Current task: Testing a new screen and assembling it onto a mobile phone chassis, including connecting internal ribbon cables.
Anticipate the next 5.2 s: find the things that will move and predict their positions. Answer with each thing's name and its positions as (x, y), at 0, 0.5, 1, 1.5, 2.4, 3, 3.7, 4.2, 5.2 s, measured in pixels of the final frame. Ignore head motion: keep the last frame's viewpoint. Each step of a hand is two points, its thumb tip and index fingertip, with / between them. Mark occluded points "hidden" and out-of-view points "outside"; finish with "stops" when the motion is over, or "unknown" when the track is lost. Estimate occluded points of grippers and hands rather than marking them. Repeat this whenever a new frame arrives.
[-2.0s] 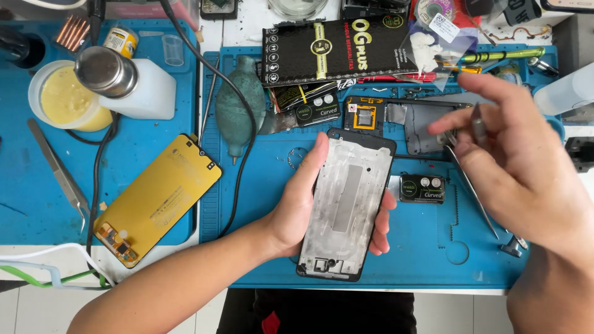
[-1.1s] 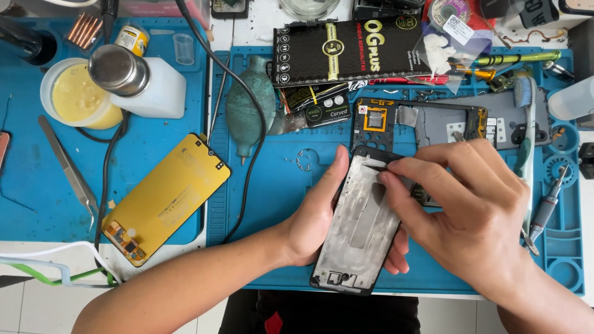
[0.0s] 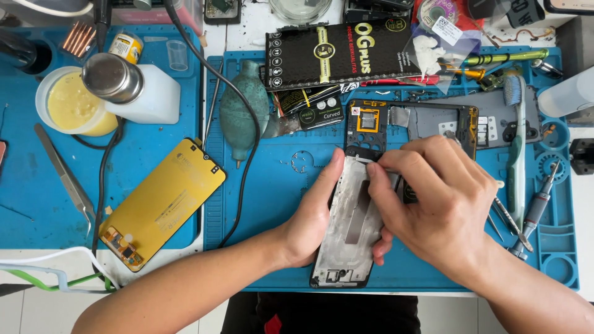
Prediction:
phone chassis with silver plate and black rim: (353, 217) (351, 219) (353, 221) (351, 222) (356, 222) (356, 229) (352, 229) (350, 230) (347, 228)
craft knife with cream handle: (430, 174) (422, 177) (433, 177) (429, 181) (429, 169) (407, 176) (395, 176) (393, 176) (390, 177)
left hand: (340, 147)/(389, 222) (337, 149)/(387, 231) (342, 153)/(386, 222) (342, 153)/(392, 229) (336, 157)/(402, 216) (331, 156)/(379, 188) (324, 160)/(382, 181) (320, 161)/(379, 180) (316, 162)/(380, 179)
right hand: (378, 158)/(384, 167) (368, 164)/(375, 172) (381, 162)/(386, 170) (372, 170)/(377, 177) (377, 169)/(373, 166) (351, 178)/(350, 179) (346, 175)/(345, 182) stops

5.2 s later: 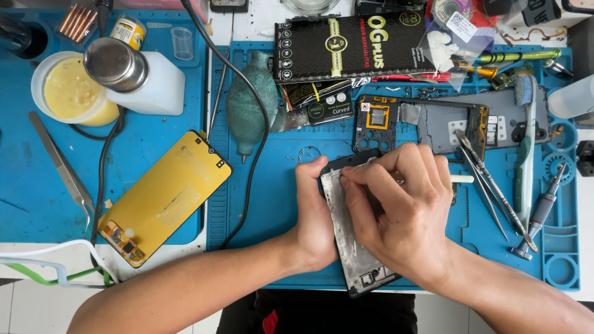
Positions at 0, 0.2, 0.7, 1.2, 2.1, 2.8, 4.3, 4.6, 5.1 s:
craft knife with cream handle: (401, 176) (400, 173) (402, 176) (401, 175) (407, 175) (411, 177) (417, 181) stops
left hand: (323, 159)/(388, 178) (323, 161)/(389, 179) (324, 161)/(390, 179) (325, 163)/(387, 176) (332, 158)/(397, 180) (341, 161)/(405, 192) (353, 148)/(395, 182) (350, 149)/(394, 183) (351, 152)/(388, 199)
right hand: (353, 173)/(350, 179) (348, 172)/(351, 181) (351, 174)/(351, 179) (350, 174)/(352, 181) (349, 175)/(350, 181) (350, 180)/(350, 182) (363, 166)/(361, 167) (363, 165)/(361, 163) (356, 173)/(355, 179)

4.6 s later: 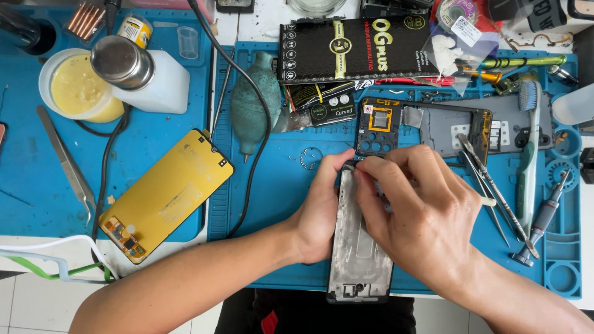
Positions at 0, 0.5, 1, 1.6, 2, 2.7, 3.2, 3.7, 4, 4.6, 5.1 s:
phone chassis with silver plate and black rim: (363, 233) (360, 236) (359, 234) (360, 234) (358, 233) (360, 230) (366, 226) (364, 221) (358, 207) (359, 216) (351, 217)
craft knife with cream handle: (419, 184) (416, 187) (415, 185) (417, 185) (416, 187) (429, 175) (446, 173) (458, 131) (455, 163) (449, 174) (487, 154)
left hand: (352, 150)/(395, 185) (353, 154)/(389, 201) (351, 153)/(391, 194) (351, 155)/(388, 196) (353, 153)/(385, 196) (357, 151)/(411, 210) (345, 136)/(416, 207) (317, 112)/(419, 182) (309, 115)/(405, 171) (335, 133)/(407, 164) (322, 126)/(399, 187)
right hand: (365, 166)/(363, 165) (358, 175)/(356, 181) (358, 173)/(357, 179) (357, 175)/(360, 182) (355, 182)/(357, 186) (367, 166)/(370, 167) (397, 181)/(393, 176) (467, 137)/(476, 120) (426, 157)/(427, 154) (390, 173)/(392, 172) (469, 140)/(445, 136)

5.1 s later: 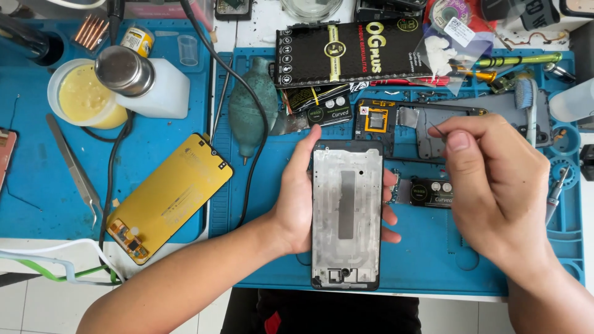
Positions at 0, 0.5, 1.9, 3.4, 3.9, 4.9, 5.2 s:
phone chassis with silver plate and black rim: (346, 213) (348, 212) (352, 210) (345, 138) (344, 142) (353, 152) (356, 151)
craft knife with cream handle: (478, 148) (473, 131) (410, 151) (425, 175) (442, 155) (382, 209) (376, 212)
left hand: (317, 125)/(392, 183) (315, 125)/(395, 185) (314, 126)/(400, 185) (292, 112)/(395, 137) (286, 112)/(388, 137) (309, 118)/(388, 153) (312, 120)/(390, 151)
right hand: (459, 134)/(437, 131) (467, 128)/(469, 121) (464, 117)/(436, 124) (378, 188)/(423, 194) (393, 178)/(379, 167) (339, 210)/(344, 217) (336, 213)/(338, 220)

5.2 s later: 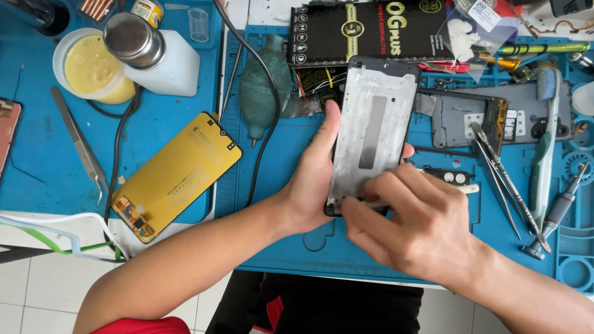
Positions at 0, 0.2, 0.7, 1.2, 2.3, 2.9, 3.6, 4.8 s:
phone chassis with silver plate and black rim: (373, 138) (373, 138) (375, 139) (374, 137) (380, 144) (418, 143) (419, 161) (467, 195)
craft knife with cream handle: (394, 200) (394, 200) (401, 198) (404, 206) (393, 202) (403, 192) (401, 195) (562, 117)
left hand: (329, 103)/(408, 140) (328, 102)/(409, 142) (329, 105)/(411, 137) (325, 104)/(414, 136) (344, 107)/(418, 148) (385, 132)/(394, 171) (394, 143)/(396, 201) (385, 204)/(487, 167)
right hand: (353, 200)/(354, 208) (351, 199)/(351, 209) (361, 201)/(360, 209) (356, 209)/(349, 205) (353, 205)/(344, 218) (354, 197)/(342, 196) (351, 198)/(345, 207) (548, 123)/(544, 107)

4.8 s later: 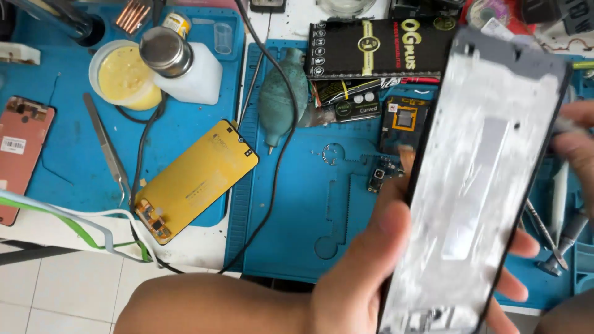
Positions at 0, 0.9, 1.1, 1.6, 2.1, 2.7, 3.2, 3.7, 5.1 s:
phone chassis with silver plate and black rim: (473, 195) (322, 75) (269, 46) (84, 151) (19, 170) (459, 110) (444, 159) (422, 146) (423, 135)
craft knife with cream handle: (568, 128) (491, 241) stops
replacement screen with yellow backing: (196, 181) (196, 181) (196, 181) hidden hidden outside (515, 143) (471, 137) (467, 140)
left hand: (395, 198)/(493, 171) (269, 66)/(360, 50) (203, 56)/(304, 16) unknown
right hand: (555, 134)/(550, 118) (481, 169)/(494, 147) (460, 127)/(469, 124) (266, 167)/(260, 185) (252, 141)/(259, 175) outside (543, 59)/(550, 50) (445, 137)/(478, 54) (445, 159)/(475, 66)

